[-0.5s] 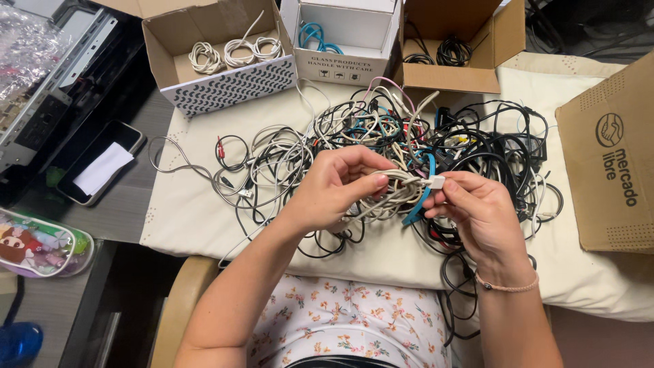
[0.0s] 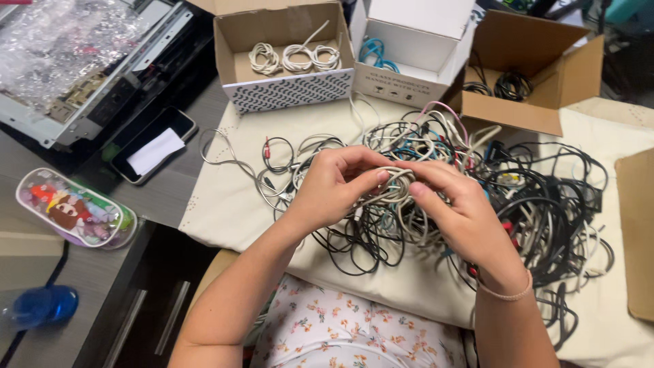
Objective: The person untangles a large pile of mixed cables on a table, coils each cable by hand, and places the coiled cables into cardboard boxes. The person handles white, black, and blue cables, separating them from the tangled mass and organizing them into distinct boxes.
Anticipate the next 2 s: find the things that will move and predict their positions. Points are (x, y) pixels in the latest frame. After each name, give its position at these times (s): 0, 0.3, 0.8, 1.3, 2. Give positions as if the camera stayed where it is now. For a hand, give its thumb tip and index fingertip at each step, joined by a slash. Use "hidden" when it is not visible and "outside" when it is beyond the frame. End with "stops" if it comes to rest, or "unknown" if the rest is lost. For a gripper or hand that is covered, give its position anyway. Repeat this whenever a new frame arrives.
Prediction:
coiled white cable: (390, 184) (314, 102) (287, 66) (287, 79) (265, 72)
left hand: (387, 174)/(394, 163) (313, 107)/(312, 83) (272, 56)/(277, 56) (278, 68)/(279, 68) (407, 136)/(398, 140)
right hand: (411, 184)/(400, 163) (328, 103)/(326, 94) (295, 62)/(299, 66) (288, 88)/(293, 90) (461, 145)/(448, 138)

